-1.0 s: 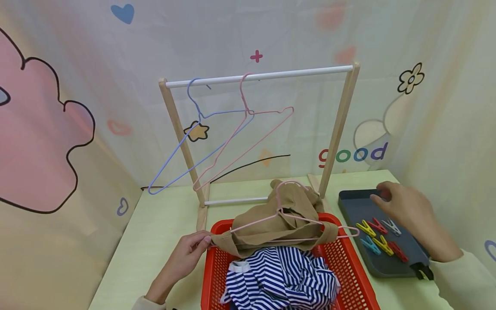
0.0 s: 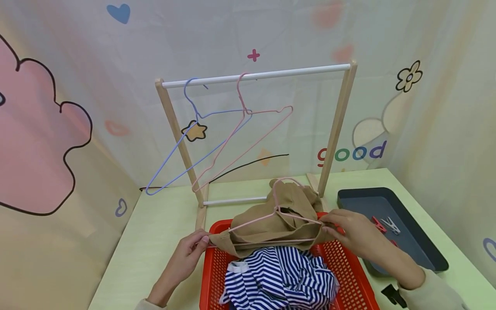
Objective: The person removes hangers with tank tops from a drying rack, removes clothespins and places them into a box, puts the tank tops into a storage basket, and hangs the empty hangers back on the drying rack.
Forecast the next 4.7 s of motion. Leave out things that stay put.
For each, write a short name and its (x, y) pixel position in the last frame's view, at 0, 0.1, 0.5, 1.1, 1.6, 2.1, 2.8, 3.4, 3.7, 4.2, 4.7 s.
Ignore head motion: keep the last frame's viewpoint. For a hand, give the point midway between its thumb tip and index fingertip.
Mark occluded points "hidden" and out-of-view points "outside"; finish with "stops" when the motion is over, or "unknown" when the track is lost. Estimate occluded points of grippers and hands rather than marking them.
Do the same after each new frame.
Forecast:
pink wire hanger: (277, 220) (277, 220) (277, 221) (270, 216) (263, 210) (260, 207) (261, 207) (271, 213) (274, 220) stops
left hand: (217, 232) (215, 232) (214, 236) (208, 236) (201, 233) (199, 231) (202, 231) (208, 232) (211, 233) (215, 232) (221, 224)
right hand: (318, 222) (318, 223) (320, 222) (333, 209) (345, 202) (338, 210) (331, 227) (342, 211) (331, 222) (332, 225) (331, 227)

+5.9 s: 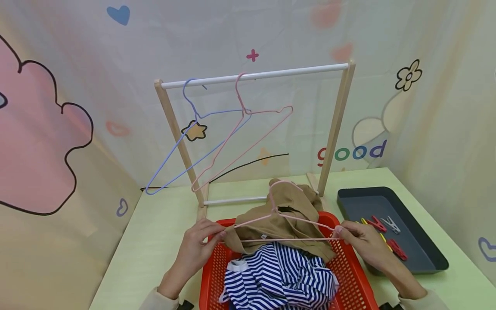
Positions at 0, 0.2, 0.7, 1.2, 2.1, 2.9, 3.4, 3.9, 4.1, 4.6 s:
pink wire hanger: (274, 221) (275, 222) (278, 220) (283, 217) (291, 213) (282, 213) (278, 221) (275, 217) (271, 212) (259, 181)
left hand: (230, 228) (228, 226) (216, 222) (202, 222) (204, 224) (220, 239) (226, 230) (221, 231) (217, 229) (214, 217)
right hand: (332, 226) (332, 225) (338, 223) (343, 223) (349, 219) (340, 218) (337, 221) (337, 215) (343, 213) (336, 234)

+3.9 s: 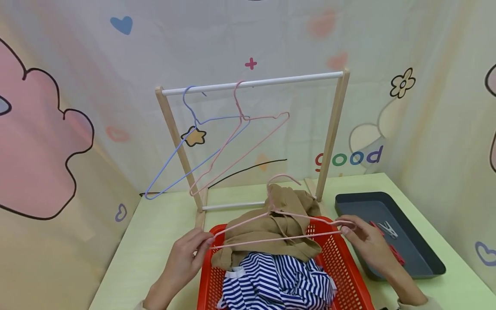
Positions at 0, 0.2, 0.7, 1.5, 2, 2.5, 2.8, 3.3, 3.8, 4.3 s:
pink wire hanger: (273, 221) (269, 216) (257, 185) (268, 140) (279, 132) (284, 133) stops
left hand: (219, 235) (216, 233) (212, 221) (232, 184) (248, 168) (256, 164) (257, 167) (243, 171) (223, 215) (215, 236)
right hand: (335, 219) (340, 217) (334, 238) stops

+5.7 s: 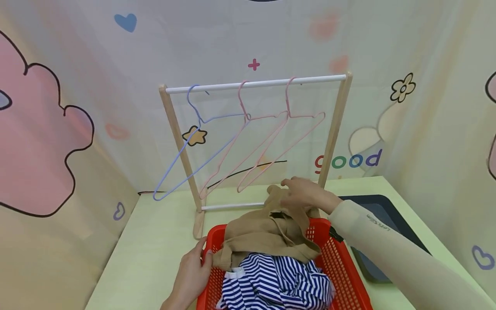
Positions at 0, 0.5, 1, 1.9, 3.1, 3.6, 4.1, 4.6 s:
tan tank top: (273, 230) (272, 231) (273, 227) (265, 234) (271, 241) (271, 240) (272, 244) (273, 256)
right hand: (281, 191) (285, 198) (285, 184) (275, 249) (272, 215) (275, 208) (278, 233) (281, 289)

